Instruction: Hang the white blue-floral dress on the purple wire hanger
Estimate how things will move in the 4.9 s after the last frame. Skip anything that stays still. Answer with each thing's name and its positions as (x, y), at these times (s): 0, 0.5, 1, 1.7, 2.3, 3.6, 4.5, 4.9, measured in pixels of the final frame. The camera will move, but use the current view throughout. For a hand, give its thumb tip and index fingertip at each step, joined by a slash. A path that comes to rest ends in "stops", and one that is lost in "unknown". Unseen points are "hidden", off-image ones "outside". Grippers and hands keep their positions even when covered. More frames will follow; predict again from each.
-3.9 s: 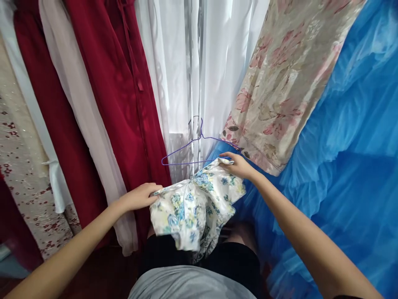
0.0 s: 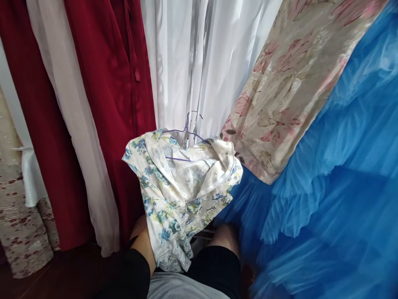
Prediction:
white blue-floral dress: hidden (179, 200) (177, 199) (186, 190) (187, 195) (183, 200) (185, 186) (187, 193)

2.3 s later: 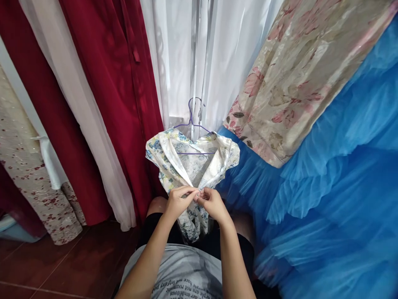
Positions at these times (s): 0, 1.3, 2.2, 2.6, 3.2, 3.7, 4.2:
white blue-floral dress: (193, 179) (189, 183) (190, 170) (193, 177) (191, 219) (211, 221) (220, 212)
left hand: (197, 192)/(199, 192) (189, 143)/(202, 137) (153, 120)/(146, 112) (163, 175)/(156, 175) (201, 181)/(199, 181) (218, 207)/(217, 196) (188, 204)/(175, 205)
right hand: (196, 198)/(199, 199) (190, 143)/(191, 153) (195, 161)/(199, 170) (202, 177)/(201, 185) (205, 181)/(193, 198) (229, 187)/(223, 193) (264, 163)/(264, 177)

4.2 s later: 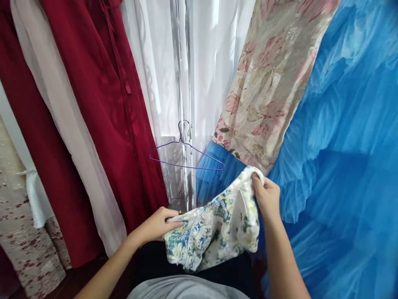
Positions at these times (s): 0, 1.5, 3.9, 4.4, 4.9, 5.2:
white blue-floral dress: (218, 228) (185, 200) (170, 206) (185, 201) (184, 198) (187, 198)
left hand: (185, 224)/(172, 228) (132, 156)/(136, 152) unknown
right hand: (250, 174)/(253, 187) (202, 153)/(201, 155) (213, 174)/(217, 154) (219, 172)/(219, 152) (189, 211)/(189, 215) (190, 216)/(194, 223)

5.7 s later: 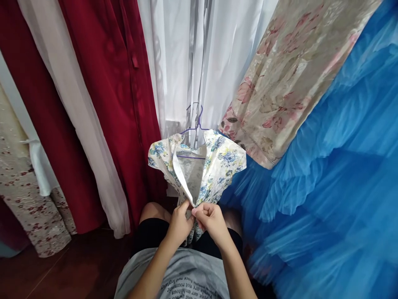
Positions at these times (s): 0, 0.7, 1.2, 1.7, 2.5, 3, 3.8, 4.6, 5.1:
white blue-floral dress: (196, 179) (191, 182) (194, 185) (197, 186) (210, 226) (216, 234) (190, 188) (189, 189) (197, 183)
left hand: (195, 211)/(197, 210) (193, 197)/(196, 195) (178, 124)/(180, 126) (156, 167)/(156, 174) (209, 200)/(214, 203) (184, 208)/(179, 214) unknown
right hand: (192, 208)/(197, 216) (203, 141)/(203, 145) (199, 155)/(204, 160) (209, 177)/(209, 181) (223, 203)/(214, 200) (267, 250)/(267, 244) (207, 153)/(205, 152) (222, 170)/(226, 144) (236, 148)/(235, 152)

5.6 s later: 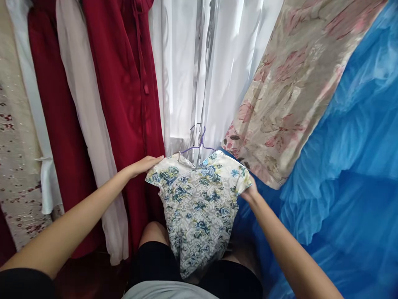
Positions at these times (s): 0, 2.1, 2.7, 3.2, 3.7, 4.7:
white blue-floral dress: (199, 203) (186, 197) (188, 197) (191, 198) (186, 198) (188, 203)
left hand: (167, 158)/(165, 167) (173, 212)/(186, 205) (190, 222)/(190, 219) (191, 226)/(184, 214) (197, 231)/(198, 233) (192, 151)/(193, 154)

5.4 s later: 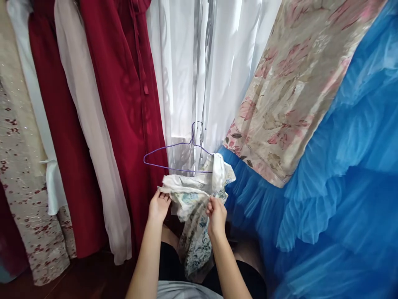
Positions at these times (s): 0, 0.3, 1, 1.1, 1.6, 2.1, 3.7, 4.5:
white blue-floral dress: (198, 208) (199, 235) (210, 213) (203, 208) (199, 203) (195, 193) (196, 199) (197, 200)
purple wire hanger: (188, 154) (188, 154) (188, 154) (188, 154) (188, 154) (188, 154) (211, 155) (203, 156)
left hand: (162, 186)/(160, 188) (200, 197)/(201, 199) (192, 209)/(187, 218) (185, 201)/(182, 210) (153, 182)/(158, 181) unknown

